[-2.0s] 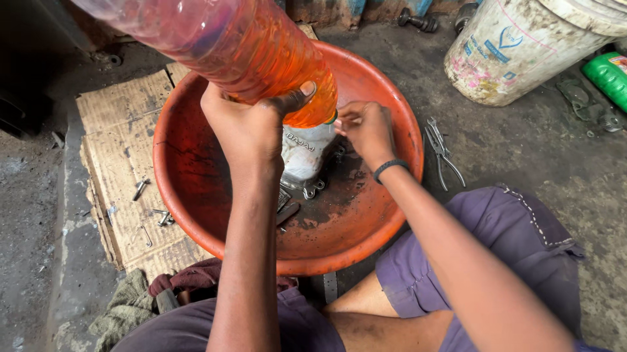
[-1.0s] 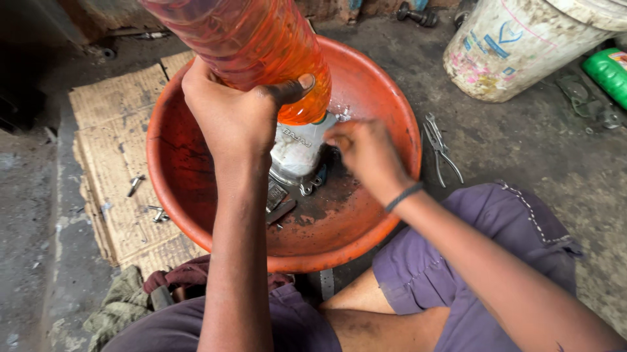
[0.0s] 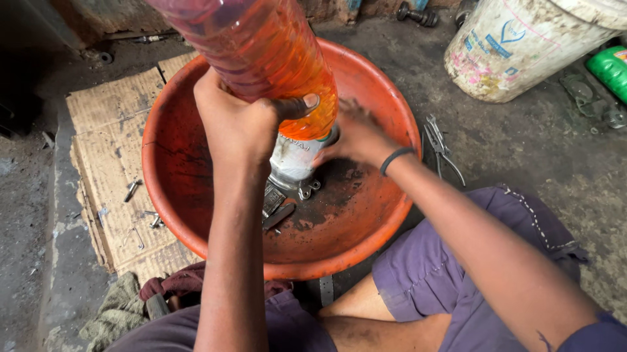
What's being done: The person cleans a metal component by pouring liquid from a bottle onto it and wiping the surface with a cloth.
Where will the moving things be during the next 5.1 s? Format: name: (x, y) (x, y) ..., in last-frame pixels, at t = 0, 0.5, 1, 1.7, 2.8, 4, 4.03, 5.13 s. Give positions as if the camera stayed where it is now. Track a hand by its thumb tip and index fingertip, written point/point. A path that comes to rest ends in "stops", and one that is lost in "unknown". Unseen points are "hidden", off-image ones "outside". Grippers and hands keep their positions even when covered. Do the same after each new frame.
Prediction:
clear plastic bottle of orange liquid: (260, 49) (199, 40) (218, 41) (159, 38) (197, 32) (178, 41) (182, 37) (150, 37)
left hand: (307, 101)/(276, 56) (262, 88)/(223, 51) (269, 86)/(229, 47) (238, 81)/(191, 50) (296, 75)/(250, 47) (282, 79)/(245, 55) (284, 80)/(247, 56) (256, 75)/(212, 53)
right hand: (318, 162)/(320, 103) (289, 141)/(309, 86) (293, 140)/(299, 97) (311, 174)/(284, 168) (298, 118)/(313, 88) (306, 105)/(306, 103) (305, 104)/(308, 103) (286, 108)/(284, 103)

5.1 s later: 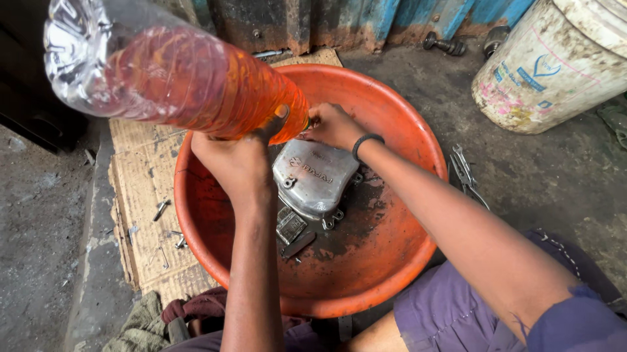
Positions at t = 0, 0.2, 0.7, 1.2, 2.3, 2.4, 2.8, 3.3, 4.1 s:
clear plastic bottle of orange liquid: (186, 78) (191, 73) (195, 72) (188, 70) (282, 73) (286, 77) (281, 80) (241, 149) (219, 165)
left hand: (281, 111)/(242, 91) (284, 113)/(245, 95) (270, 124)/(229, 92) (260, 120)/(221, 90) (351, 122)/(313, 92) (351, 122)/(312, 92) (348, 137)/(309, 100) (327, 188)/(285, 154) (310, 202)/(262, 169)
right hand: (307, 134)/(306, 129) (316, 122)/(320, 128) (305, 186)/(323, 116) (293, 153)/(313, 99) (348, 155)/(350, 141) (346, 159)/(352, 132) (343, 174)/(336, 152) (326, 210)/(315, 133) (316, 220)/(314, 138)

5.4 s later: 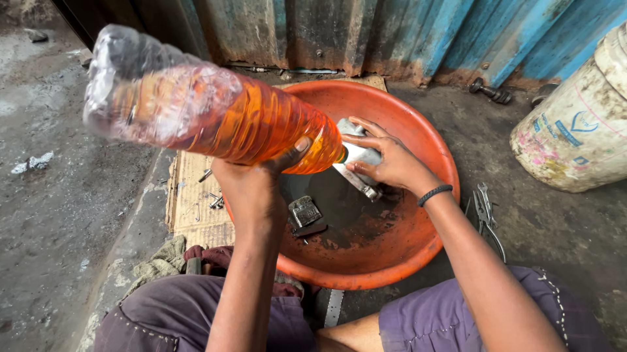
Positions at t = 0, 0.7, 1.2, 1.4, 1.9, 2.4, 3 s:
clear plastic bottle of orange liquid: (218, 112) (232, 108) (241, 108) (245, 105) (275, 92) (274, 92) (263, 92)
silver metal engine cover: (359, 154) (362, 150) (365, 153) (365, 162) (369, 164) (378, 162) (377, 150)
left hand: (304, 146)/(266, 116) (313, 145)/(281, 116) (322, 147)/(281, 114) (328, 141)/(292, 109) (350, 138)/(318, 107) (351, 138)/(321, 105) (342, 134)/(310, 101)
right hand: (348, 173)/(340, 140) (345, 176)/(356, 141) (353, 183)/(355, 143) (362, 156)/(356, 145) (383, 177)/(353, 143) (374, 151)/(360, 140) (372, 144)/(369, 126)

